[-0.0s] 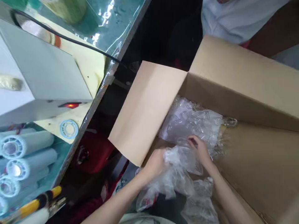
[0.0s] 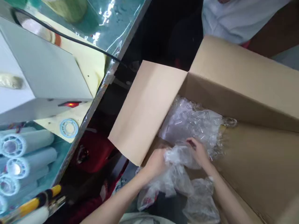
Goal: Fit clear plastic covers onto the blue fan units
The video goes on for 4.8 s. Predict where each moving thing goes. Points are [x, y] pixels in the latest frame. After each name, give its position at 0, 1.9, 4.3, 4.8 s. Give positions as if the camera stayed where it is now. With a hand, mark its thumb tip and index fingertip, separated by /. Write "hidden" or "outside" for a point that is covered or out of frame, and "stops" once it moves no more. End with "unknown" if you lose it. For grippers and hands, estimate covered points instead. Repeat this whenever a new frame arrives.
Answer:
crumpled clear plastic wrapping: [175, 177] [169, 174] outside outside
left hand: [170, 162]/[172, 163] [175, 162]/[175, 163] outside outside/[250, 215]

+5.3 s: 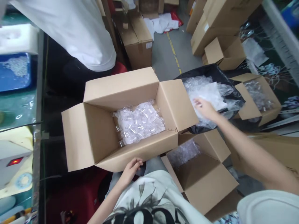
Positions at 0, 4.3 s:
right hand: [193, 106]/[192, 102] [105, 145]/[107, 143]

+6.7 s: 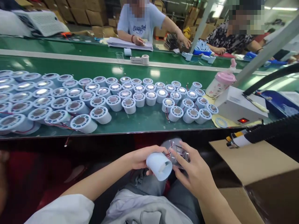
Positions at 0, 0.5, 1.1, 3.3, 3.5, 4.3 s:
light blue fan unit: [159, 166] [172, 160] [180, 161] [52, 94] stops
clear plastic cover: [178, 152] [182, 164] [186, 164] [56, 96] stops
light blue fan unit: [129, 105] [129, 105] [129, 105] [126, 110] [134, 129] [170, 158]
left hand: [165, 151]/[168, 156] [176, 178]/[179, 154] [182, 174]/[183, 150] [131, 111]/[121, 102] [127, 125]/[133, 121] [173, 176]/[178, 149]
right hand: [178, 165]/[169, 151] [184, 164]/[182, 172] [188, 177]/[199, 143] unknown

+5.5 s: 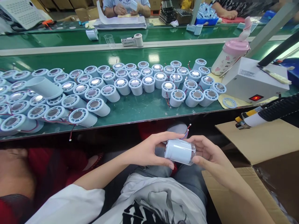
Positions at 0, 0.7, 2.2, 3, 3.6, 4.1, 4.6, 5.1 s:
light blue fan unit: [178, 151] [179, 153] [193, 151] [155, 86] [130, 45] stops
clear plastic cover: [184, 152] [185, 154] [194, 153] [156, 89] [131, 49] stops
light blue fan unit: [136, 86] [136, 86] hidden hidden [131, 88] [155, 132] [174, 135] [178, 137]
left hand: [176, 173]/[185, 137] [175, 174]/[186, 139] [179, 155]/[181, 139] unknown
right hand: [190, 156]/[187, 143] [191, 139]/[186, 149] [195, 156]/[185, 143] unknown

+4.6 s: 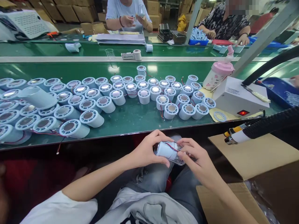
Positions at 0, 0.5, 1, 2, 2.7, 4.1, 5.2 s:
light blue fan unit: [167, 151] [171, 153] [173, 159] [176, 163] [178, 160] [202, 149] [157, 70]
clear plastic cover: [178, 154] [178, 156] [180, 161] [182, 164] [183, 162] [208, 152] [160, 71]
left hand: [172, 168]/[174, 143] [173, 162]/[177, 141] [172, 180]/[180, 145] [170, 185]/[182, 150] [176, 177]/[182, 145] [208, 157]/[215, 139] unknown
right hand: [179, 153]/[180, 162] [180, 167]/[178, 151] [183, 170]/[182, 151] [189, 151]/[179, 160] [185, 173]/[184, 160] [216, 162]/[217, 148] unknown

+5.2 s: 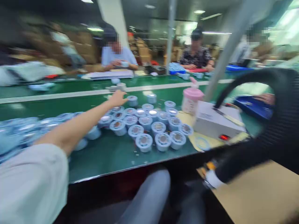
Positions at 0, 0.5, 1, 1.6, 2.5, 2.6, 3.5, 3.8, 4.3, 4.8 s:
light blue fan unit: hidden [55, 149] [71, 210] outside outside outside outside outside outside outside
clear plastic cover: hidden hidden outside [152, 213] [148, 222] outside outside outside outside outside

